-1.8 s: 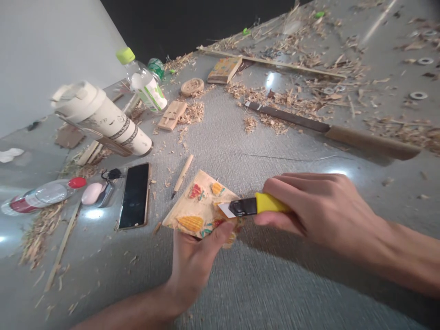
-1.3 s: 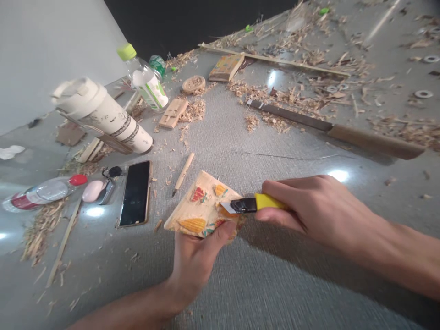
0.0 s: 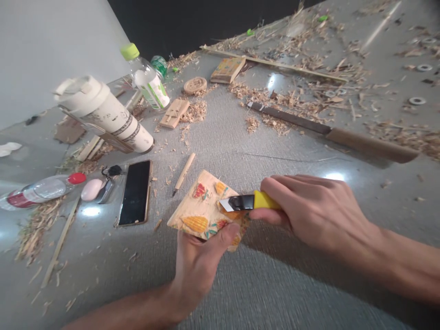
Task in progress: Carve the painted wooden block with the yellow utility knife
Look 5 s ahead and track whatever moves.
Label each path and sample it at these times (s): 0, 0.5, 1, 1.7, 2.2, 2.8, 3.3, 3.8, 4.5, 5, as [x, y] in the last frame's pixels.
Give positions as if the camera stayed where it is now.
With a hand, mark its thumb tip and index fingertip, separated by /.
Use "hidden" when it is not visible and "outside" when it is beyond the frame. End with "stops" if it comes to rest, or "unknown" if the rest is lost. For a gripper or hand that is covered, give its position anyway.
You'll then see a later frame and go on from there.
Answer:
yellow utility knife: [262, 200] [260, 194] [266, 198] [259, 203] [256, 206] [253, 210] [257, 209] [262, 200] [260, 207] [267, 202]
left hand: [235, 223]/[224, 192] [232, 216]/[231, 199] [228, 217]/[229, 200] [227, 217]/[228, 202] [224, 215]/[223, 200] [227, 223]/[228, 207] [229, 224]/[227, 205] [223, 220]/[226, 204] [219, 219]/[219, 200] [216, 215]/[213, 197]
right hand: [252, 211]/[277, 207] [250, 206]/[271, 201] [254, 209]/[260, 202] [262, 214]/[234, 192] unknown

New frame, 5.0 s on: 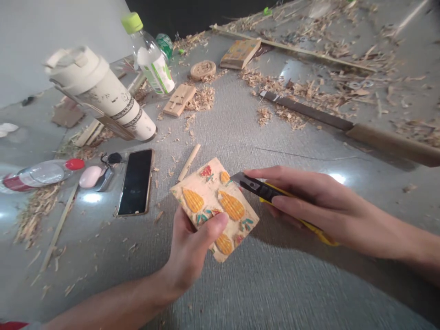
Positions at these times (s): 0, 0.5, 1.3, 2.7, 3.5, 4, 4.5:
painted wooden block: [215, 207] [210, 204] [207, 201] [206, 196] [207, 192] [211, 195] [207, 195]
yellow utility knife: [282, 201] [281, 202] [273, 195] [279, 194] [290, 185] [283, 189] [281, 193]
left hand: [223, 211]/[219, 191] [221, 212]/[222, 194] [222, 206]/[221, 186] [225, 203]/[216, 176] [221, 199]/[211, 175] [228, 215]/[226, 196] [215, 200]/[195, 168]
right hand: [270, 198]/[242, 175] [278, 210]/[241, 185] [272, 199]/[260, 202] [269, 201]/[283, 202] [277, 197]/[293, 193] [280, 185]/[294, 186] [277, 203]/[290, 199]

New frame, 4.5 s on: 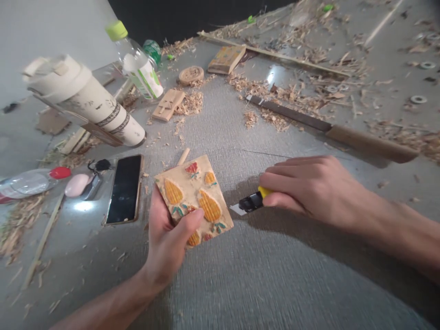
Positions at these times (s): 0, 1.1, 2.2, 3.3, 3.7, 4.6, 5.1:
painted wooden block: [195, 200] [191, 209] [199, 209] [196, 191] [208, 199] [200, 180] [200, 177]
yellow utility knife: [265, 194] [294, 160] [263, 199] [258, 193] [245, 202] [261, 176] [258, 175]
left hand: [202, 204]/[182, 173] [203, 213]/[182, 181] [205, 209]/[186, 181] [204, 201]/[181, 157] [210, 207]/[203, 169] [197, 196]/[178, 150] [189, 193]/[180, 155]
right hand: [260, 204]/[276, 200] [294, 146]/[303, 168] [259, 189]/[270, 196] [253, 197]/[264, 198] [236, 194]/[259, 200] [252, 181]/[264, 182] [253, 177]/[264, 179]

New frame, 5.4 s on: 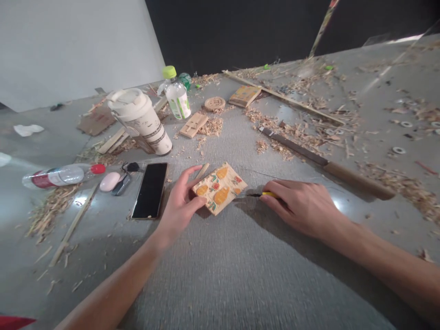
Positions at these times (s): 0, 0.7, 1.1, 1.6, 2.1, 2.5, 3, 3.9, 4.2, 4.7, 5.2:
painted wooden block: [220, 188] [222, 190] [223, 191] [222, 190] [225, 191] [225, 189] [226, 191] [226, 196] [224, 202] [211, 183] [210, 185]
yellow utility knife: [267, 194] [275, 185] [272, 188] [273, 191] [269, 195] [268, 194] [269, 195] [269, 196] [269, 193] [272, 205] [269, 206]
left hand: [207, 198]/[202, 169] [211, 193]/[202, 168] [214, 197]/[203, 169] [213, 194]/[197, 170] [206, 186]/[201, 174] [202, 184]/[202, 175] [208, 187]/[202, 174] [215, 193]/[208, 175] [221, 203]/[216, 185] [219, 200]/[209, 181] [219, 199]/[210, 182]
right hand: [261, 196]/[268, 199] [269, 185]/[268, 187] [267, 189]/[267, 189] [268, 193]/[265, 192] [262, 198]/[264, 192] [263, 200]/[263, 193] [263, 200]/[264, 195] [264, 201]/[265, 195] [266, 198]/[268, 194] [267, 212]/[267, 206] [265, 214]/[263, 207]

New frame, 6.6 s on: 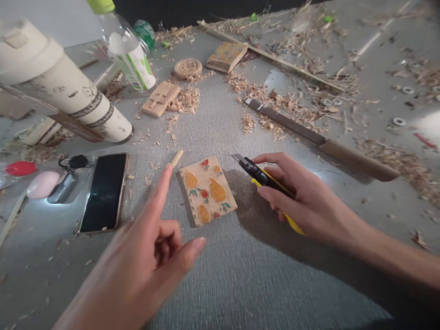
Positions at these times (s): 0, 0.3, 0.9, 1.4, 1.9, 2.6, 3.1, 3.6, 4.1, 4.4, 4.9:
painted wooden block: [208, 191] [209, 192] [201, 195] stops
yellow utility knife: [270, 188] [269, 187] [272, 206] [268, 212] [264, 209] [259, 209] [260, 213] [259, 213] [256, 209] stops
left hand: [196, 240]/[171, 173] [210, 232]/[219, 185] [206, 226]/[203, 185] [199, 222]/[203, 185] [198, 222]/[202, 186] [198, 221]/[201, 186] [196, 217]/[198, 187] [195, 219]/[200, 186] [196, 221]/[199, 186] [199, 226]/[199, 186] [199, 221]/[198, 187]
right hand: [259, 188]/[250, 167] [262, 190]/[246, 164] [269, 212]/[245, 191] [270, 215]/[247, 192] [261, 217]/[247, 193] [261, 217]/[243, 194] [263, 221]/[244, 197] [261, 219]/[241, 196] [257, 214]/[241, 196] [256, 209]/[240, 195] [253, 212]/[239, 191]

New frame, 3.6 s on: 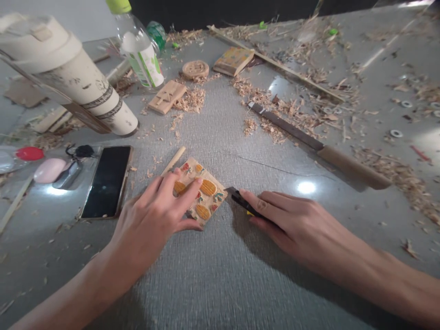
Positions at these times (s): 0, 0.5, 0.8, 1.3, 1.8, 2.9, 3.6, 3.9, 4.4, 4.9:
right hand: [255, 216]/[238, 194] [251, 211]/[238, 193] [251, 207]/[237, 192] [248, 209]/[236, 188] [246, 211]/[236, 194] [248, 212]/[236, 189] stops

